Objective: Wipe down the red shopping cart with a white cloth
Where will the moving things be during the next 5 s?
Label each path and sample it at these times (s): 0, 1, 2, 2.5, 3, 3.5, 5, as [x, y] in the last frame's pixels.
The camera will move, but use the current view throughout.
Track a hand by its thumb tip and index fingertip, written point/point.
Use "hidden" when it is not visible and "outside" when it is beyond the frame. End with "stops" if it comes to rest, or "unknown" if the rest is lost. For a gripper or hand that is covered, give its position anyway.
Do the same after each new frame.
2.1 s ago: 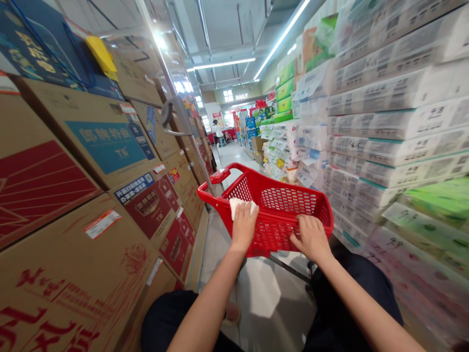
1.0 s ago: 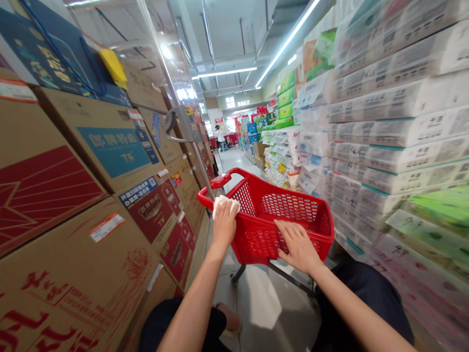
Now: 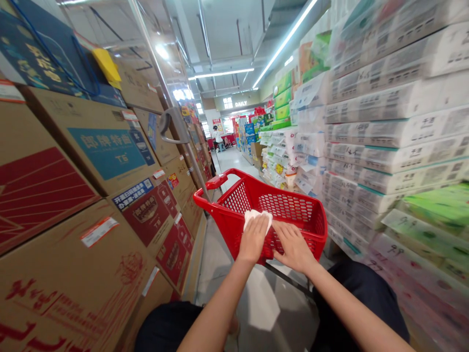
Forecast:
white cloth: [258, 219] [257, 219] [238, 212] [261, 221] [271, 226] [248, 221] [239, 215]
left hand: [263, 232]/[270, 218] [267, 234]/[272, 217] [244, 224]/[251, 212] [263, 231]/[271, 218] [279, 237]/[285, 222] [258, 231]/[262, 220] [247, 228]/[253, 215]
right hand: [276, 249]/[272, 224] [284, 249]/[275, 223] [294, 250]/[290, 226] stops

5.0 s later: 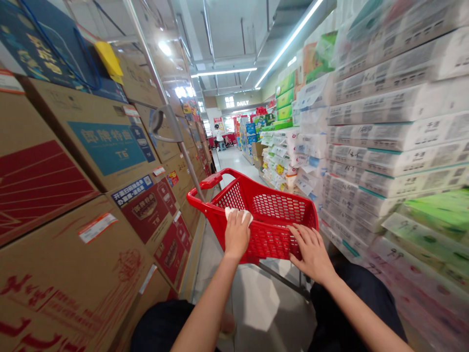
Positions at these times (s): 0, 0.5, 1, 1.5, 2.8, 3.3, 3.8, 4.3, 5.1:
white cloth: [238, 215] [270, 226] [263, 227] [241, 219] [276, 245] [280, 255] [291, 240] [293, 244] [265, 255]
left hand: [246, 228]/[253, 215] [271, 244]/[285, 225] [270, 247]/[277, 226] [244, 236]/[252, 217] [257, 248]/[261, 223] [256, 246]/[262, 230] [258, 230]/[257, 222] [281, 254]/[273, 230] [235, 237]/[237, 224]
right hand: [293, 251]/[289, 226] [292, 260]/[290, 232] [278, 267]/[276, 237] [279, 268]/[271, 238] [281, 248]/[274, 236] [283, 259]/[277, 248] [295, 247]/[288, 236] [295, 250]/[286, 239] [267, 258]/[258, 248]

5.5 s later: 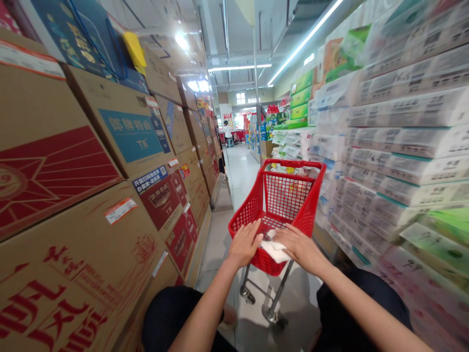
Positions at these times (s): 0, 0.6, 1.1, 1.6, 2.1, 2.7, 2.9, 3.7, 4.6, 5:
red shopping cart: [280, 215] [285, 213] [291, 215] [293, 216] [293, 217] [293, 217] [294, 217] [292, 216] [285, 214] [283, 212]
white cloth: [276, 248] [278, 235] [288, 225] [295, 220] [305, 211] [313, 208] [323, 200] [292, 219] [294, 210] [289, 213]
left hand: [261, 237]/[260, 221] [245, 227]/[243, 216] [267, 239]/[259, 219] [289, 237]/[282, 218] [284, 240]/[281, 223] [282, 241]/[278, 223] [285, 241]/[279, 221] [286, 241]/[278, 216] [266, 241]/[258, 217] [265, 249]/[262, 226]
right hand: [280, 249]/[272, 240] [282, 240]/[273, 231] [300, 227]/[286, 217] [294, 229]/[288, 219] [316, 222]/[303, 209] [325, 219]/[311, 205] [328, 214]/[317, 200] [299, 232]/[287, 219] [300, 225]/[287, 213] [296, 223]/[285, 212]

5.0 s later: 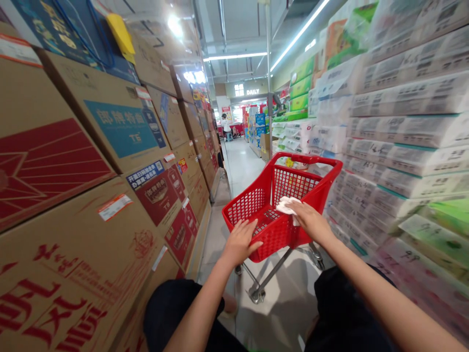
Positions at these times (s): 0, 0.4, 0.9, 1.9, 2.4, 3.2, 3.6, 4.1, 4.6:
red shopping cart: [281, 205] [280, 206] [277, 207] [276, 204] [275, 203] [271, 205] [272, 207] [272, 209] [275, 212]
white cloth: [288, 206] [264, 227] [281, 219] [308, 227] [294, 232] [315, 227] [312, 227] [322, 227] [311, 220]
left hand: [263, 243]/[260, 220] [266, 239]/[259, 216] [270, 246]/[257, 219] [273, 244]/[270, 229] [282, 245]/[280, 229] [278, 225]/[280, 211] [279, 230]/[289, 213] [276, 230]/[283, 209] [293, 228]/[296, 209]
right hand: [295, 216]/[284, 206] [274, 239]/[260, 228] [289, 234]/[277, 221] [314, 245]/[303, 226] [306, 249]/[294, 231] [319, 242]/[311, 224] [311, 240]/[302, 221] [307, 243]/[315, 222] [297, 235]/[297, 211]

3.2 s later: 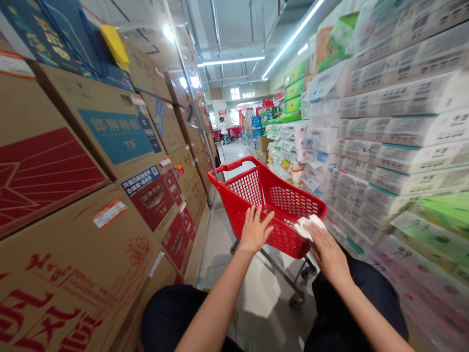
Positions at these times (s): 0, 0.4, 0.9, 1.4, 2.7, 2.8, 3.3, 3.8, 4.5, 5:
red shopping cart: [265, 207] [266, 210] [266, 211] [269, 214] [274, 215] [274, 216] [277, 216] [272, 214] [269, 213] [268, 215]
white cloth: [309, 227] [305, 227] [315, 227] [304, 221] [238, 204] [230, 201] [228, 199] [234, 203] [228, 203] [269, 218]
left hand: [273, 227]/[274, 213] [274, 232]/[282, 214] [270, 232]/[277, 211] [286, 229]/[289, 210] [251, 216]/[261, 206] [246, 213]/[254, 204] [240, 210]/[247, 202] [242, 216]/[251, 205] [240, 215]/[248, 205] [264, 227]/[277, 212]
right hand: [313, 242]/[304, 225] [305, 240]/[295, 221] [301, 244]/[307, 223] [291, 236]/[290, 213] [298, 241]/[294, 220] [296, 241]/[294, 220] [299, 243]/[295, 221] [291, 244]/[288, 222] [286, 246]/[283, 223] [294, 246]/[293, 222]

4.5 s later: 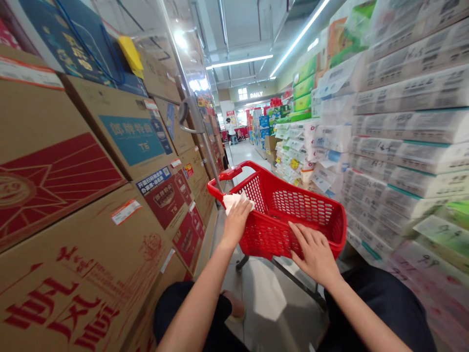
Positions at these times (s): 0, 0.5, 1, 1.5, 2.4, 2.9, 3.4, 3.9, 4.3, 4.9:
white cloth: [237, 202] [278, 218] [246, 206] [238, 201] [282, 217] [273, 217] [308, 232] [309, 241] [311, 239] [323, 238]
left hand: [249, 215]/[257, 205] [272, 228]/[286, 213] [246, 210]/[252, 199] [235, 207]/[242, 196] [282, 230]/[286, 213] [270, 226]/[275, 209] [315, 249]/[313, 224] [293, 232]/[297, 222] [295, 232]/[297, 225] [279, 229]/[285, 229]
right hand: [295, 248]/[293, 224] [304, 249]/[303, 224] [305, 250]/[303, 226] [301, 252]/[299, 227] [311, 246]/[314, 233] [307, 254]/[311, 230] [315, 244]/[322, 220] [316, 240]/[311, 231] [312, 242]/[309, 228] [325, 237]/[316, 227]

